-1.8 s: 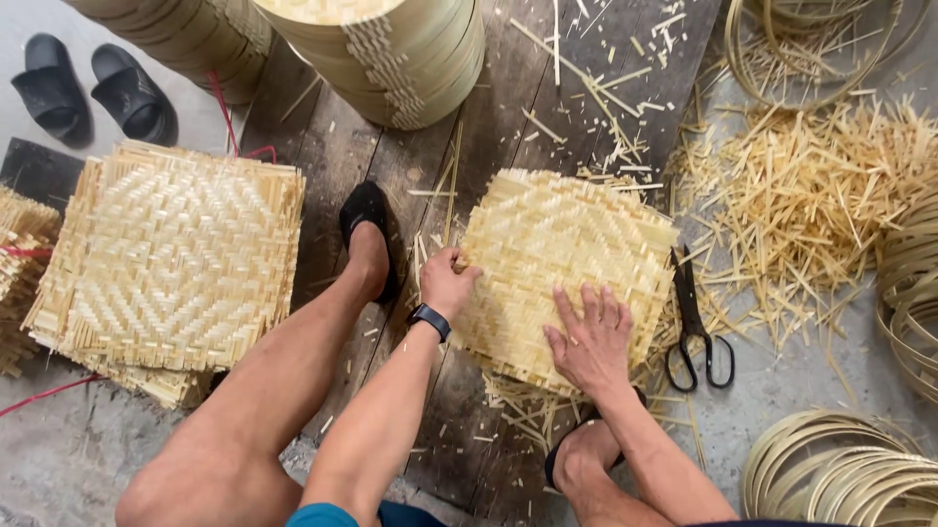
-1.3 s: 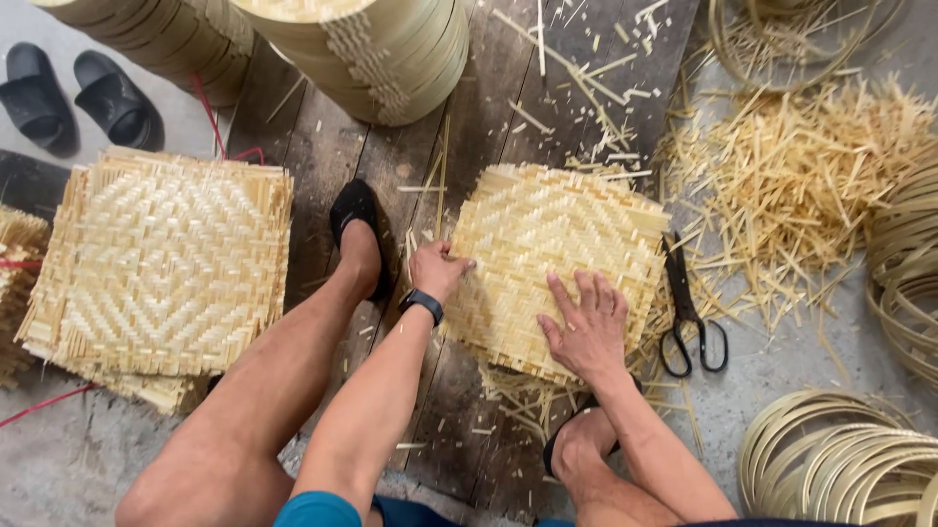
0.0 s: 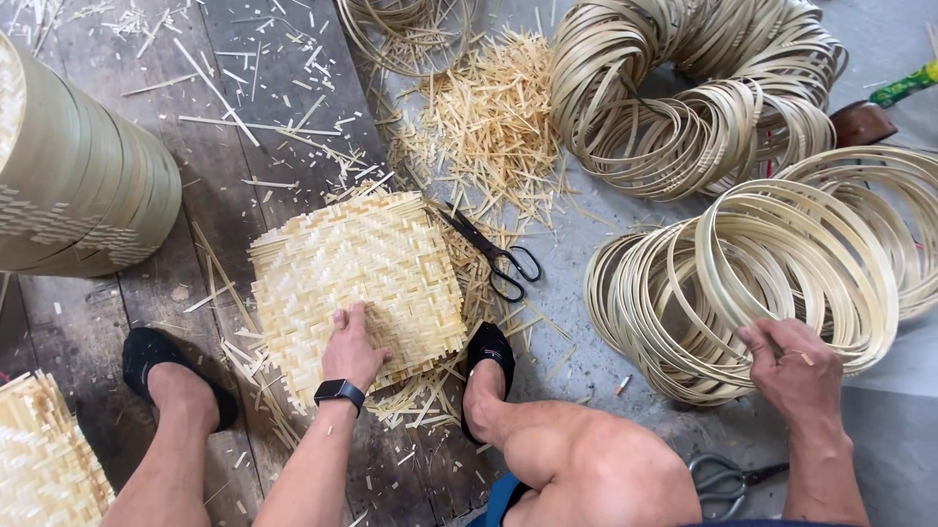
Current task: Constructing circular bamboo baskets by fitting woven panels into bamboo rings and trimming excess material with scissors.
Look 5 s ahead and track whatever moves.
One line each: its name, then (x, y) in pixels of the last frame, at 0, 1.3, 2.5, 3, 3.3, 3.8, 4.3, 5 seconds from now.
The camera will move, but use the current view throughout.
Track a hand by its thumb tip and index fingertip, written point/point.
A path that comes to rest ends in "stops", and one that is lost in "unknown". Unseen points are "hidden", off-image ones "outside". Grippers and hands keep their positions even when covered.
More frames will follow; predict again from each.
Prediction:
thin bamboo ring: hidden (438, 171) (412, 315) (365, 235) (291, 214) (361, 246) (392, 335) (344, 288)
bunch of bamboo rings: (794, 275) (708, 280) stops
left hand: (387, 354)/(356, 302) (271, 253)/(316, 230) (280, 242)/(275, 279) (228, 300)/(270, 295) (221, 304)/(254, 319) (179, 293)/(252, 284) (251, 306)/(256, 341) (198, 313)/(220, 334)
right hand: (739, 335)/(752, 332) (586, 127)/(581, 173) (448, 185)/(474, 217) (478, 169)/(484, 216) (432, 186)/(423, 168) (469, 184)/(444, 203) (430, 206)/(459, 234) (438, 220)/(421, 223)

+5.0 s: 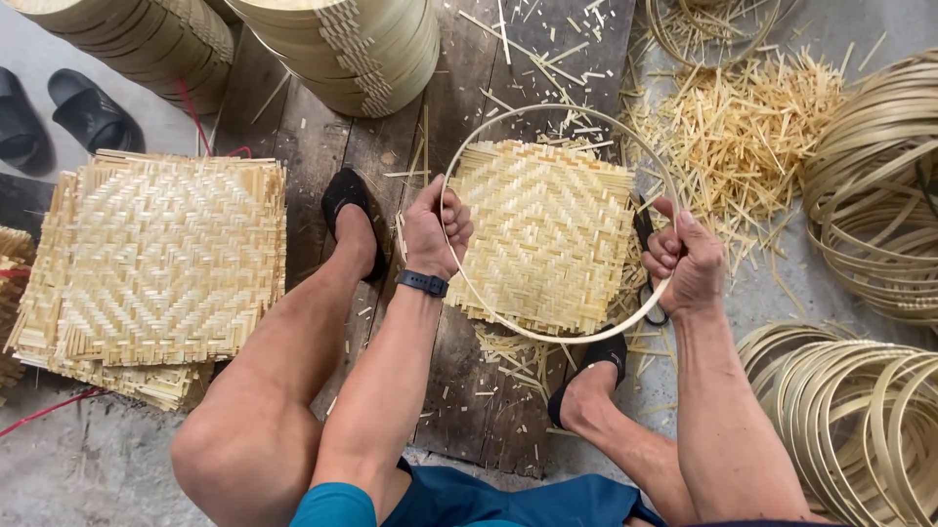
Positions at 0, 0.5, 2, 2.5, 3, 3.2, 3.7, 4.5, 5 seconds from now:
thin bamboo ring: (560, 222) (535, 233) (537, 247) (538, 251) (538, 261) (541, 261) (538, 258) (538, 240) (538, 240)
left hand: (436, 175)/(443, 202) (449, 216)/(442, 213) (463, 232)/(459, 231) (505, 190)/(498, 169) (542, 172)/(545, 169) (552, 165)/(549, 171) (546, 168)/(529, 187) (461, 201)/(447, 193) (460, 224)/(453, 234)
right hand: (686, 210)/(660, 204) (615, 245)/(620, 227) (609, 262)/(616, 259) (500, 296)/(521, 240) (525, 256)/(524, 232) (570, 175)/(572, 170) (604, 191)/(597, 215) (684, 189)/(679, 208) (644, 264)/(644, 275)

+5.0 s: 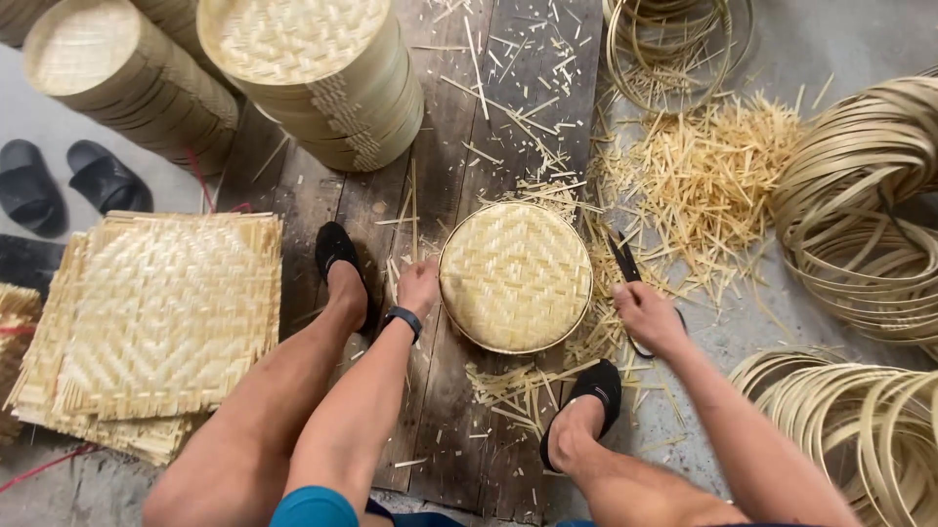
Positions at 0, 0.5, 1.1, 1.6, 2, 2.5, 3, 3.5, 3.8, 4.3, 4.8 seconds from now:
woven bamboo panel: (516, 277) (520, 254) (504, 311) (506, 310) (495, 306) (491, 309) (502, 299) (495, 308) (484, 306) (480, 310) (483, 301)
thin bamboo ring: (516, 278) (521, 250) (504, 307) (506, 306) (495, 303) (491, 307) (502, 298) (496, 307) (485, 305) (480, 309) (483, 300)
black scissors: (629, 269) (629, 269) (619, 300) (617, 309) (583, 334) (560, 296) (578, 290) (576, 303) (588, 311) (583, 317) (589, 305)
round wooden mold: hidden hidden (504, 302) (507, 302) (496, 298) (493, 302) (505, 294) (500, 303) (487, 300) (482, 304) (485, 296)
left hand: (433, 256)/(430, 266) (393, 231)/(421, 239) (489, 242)/(477, 217) (507, 243)/(503, 233) (534, 276)/(482, 255) (538, 291)/(481, 258) (559, 302)/(514, 245) (546, 327)/(533, 256) (521, 343)/(526, 278) (538, 307)/(485, 280) (534, 336)/(502, 286)
right hand: (614, 283)/(618, 294) (636, 258)/(603, 259) (614, 326)/(632, 322) (609, 343)/(620, 336) (579, 352)/(608, 352) (574, 325)/(599, 305) (596, 311)/(612, 301) (590, 321)/(609, 308) (602, 324)/(617, 319) (592, 325)/(612, 323) (601, 322)/(616, 316)

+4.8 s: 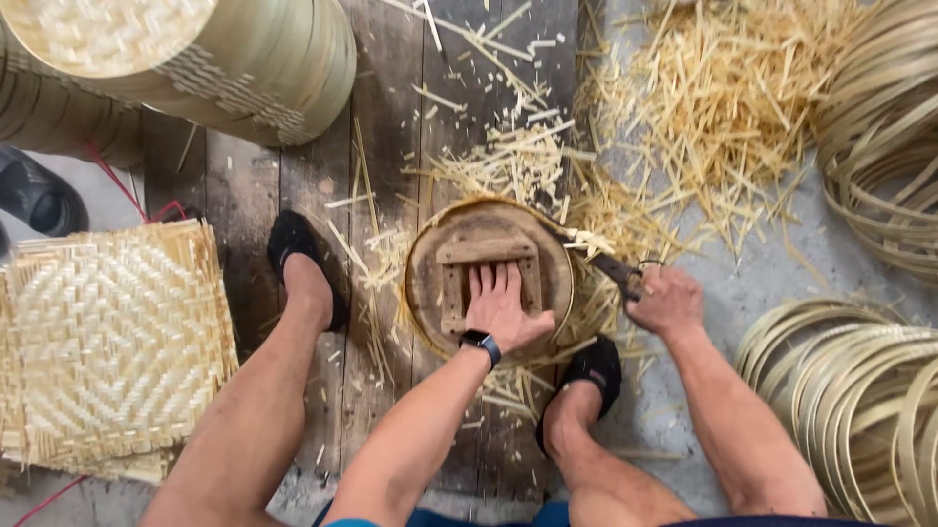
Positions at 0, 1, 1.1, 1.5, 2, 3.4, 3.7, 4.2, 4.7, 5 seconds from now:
woven bamboo panel: (490, 284) (488, 295) (492, 291) (486, 293) (477, 296) (484, 302) (480, 303) (478, 310) stops
thin bamboo ring: (490, 283) (488, 293) (492, 290) (486, 291) (477, 296) (484, 302) (480, 303) (478, 310) stops
black scissors: (616, 269) (601, 274) (584, 255) (601, 265) (627, 263) (568, 257) (580, 269) (588, 281) (574, 269) (639, 254)
round wooden mold: (490, 281) (488, 292) (493, 288) (487, 290) (477, 295) (484, 300) (480, 302) (478, 309) stops
left hand: (551, 325)/(509, 266) (506, 367)/(517, 293) (504, 367)/(518, 294) (477, 375)/(514, 307) (511, 340)/(492, 266) (471, 358)/(525, 313) (531, 338)/(488, 281) (502, 361)/(497, 294) (488, 372)/(501, 304) (508, 338)/(490, 313)
right hand: (631, 295)/(649, 285) (627, 290)/(643, 284) (599, 282)/(627, 269) (615, 282)/(638, 276) (641, 287)/(666, 285) (598, 285)/(618, 281) (592, 291)/(627, 284) (614, 295)/(627, 297) (598, 287)/(614, 289) (646, 288)/(671, 289)

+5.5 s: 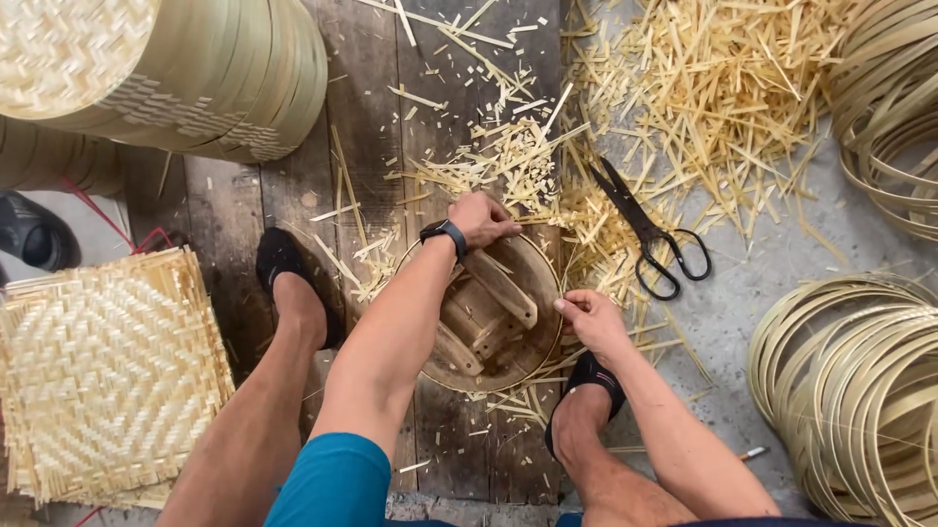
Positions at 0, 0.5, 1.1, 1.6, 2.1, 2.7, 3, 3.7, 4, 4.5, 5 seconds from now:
woven bamboo panel: (479, 310) (481, 307) (482, 313) (488, 274) (462, 279) (410, 253) (400, 237) (474, 266) (519, 222) outside outside
thin bamboo ring: (479, 310) (481, 307) (482, 313) (488, 274) (462, 279) (410, 253) (400, 237) (474, 266) (519, 222) outside outside
round wooden mold: (481, 310) (481, 307) (479, 313) (485, 276) (456, 278) (545, 359) (528, 305) (467, 306) (438, 306) stops
left hand: (520, 228)/(506, 226) (461, 213)/(455, 224) (402, 289)/(394, 297) (443, 329)/(440, 337) (443, 335)/(437, 332) (350, 279)/(353, 236) (276, 179)/(313, 197) (589, 307)/(565, 257) (501, 325)/(519, 292) (71, 55)/(96, 46) (75, 79)/(98, 46)
right hand: (558, 299)/(562, 298) (621, 289)/(628, 284) (556, 347)/(570, 332) (559, 324)/(565, 316) (516, 305)/(546, 264) (606, 299)/(572, 266) (595, 295)/(560, 285) (589, 326)/(590, 329) (596, 327)/(594, 320) (601, 323)/(605, 322) (601, 323)/(606, 319)

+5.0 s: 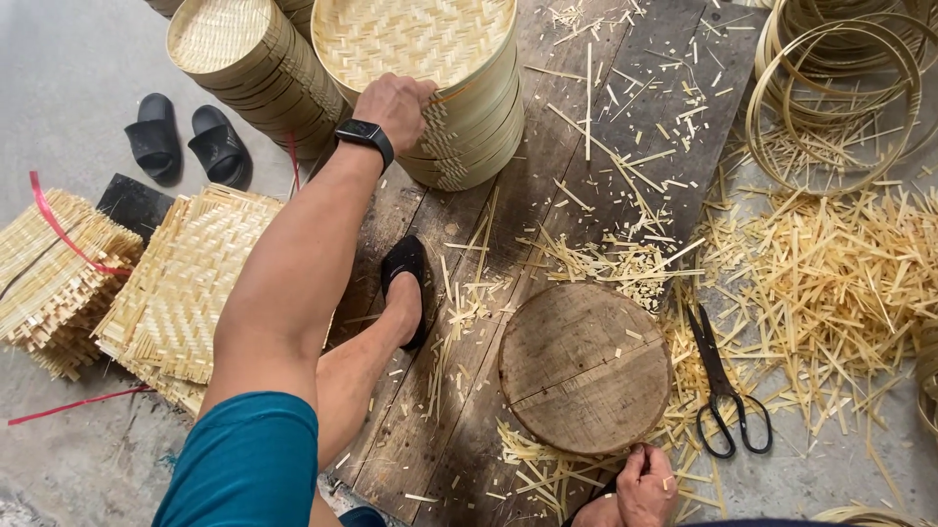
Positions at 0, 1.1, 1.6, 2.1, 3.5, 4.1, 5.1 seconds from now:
woven bamboo panel: (413, 29) (381, 66) (381, 66) hidden hidden hidden hidden
thin bamboo ring: (413, 29) (381, 66) (381, 66) hidden hidden hidden hidden
woven bamboo panel: (202, 275) (218, 278) (160, 228) (470, 187) (608, 354) (560, 329) (574, 311)
woven bamboo panel: hidden hidden (112, 203) (220, 213) (220, 213) (220, 213) hidden
left hand: (407, 98)/(430, 88) (255, 302)/(254, 318) (62, 280)/(68, 282) (333, 357)/(349, 331) (559, 408)/(558, 414) (486, 319)/(479, 308) (506, 277)/(471, 244)
right hand: (639, 448)/(642, 447) (604, 430)/(595, 437) (608, 424)/(597, 426) (638, 416)/(621, 412) (562, 385)/(573, 355) (623, 372)/(681, 358) outside

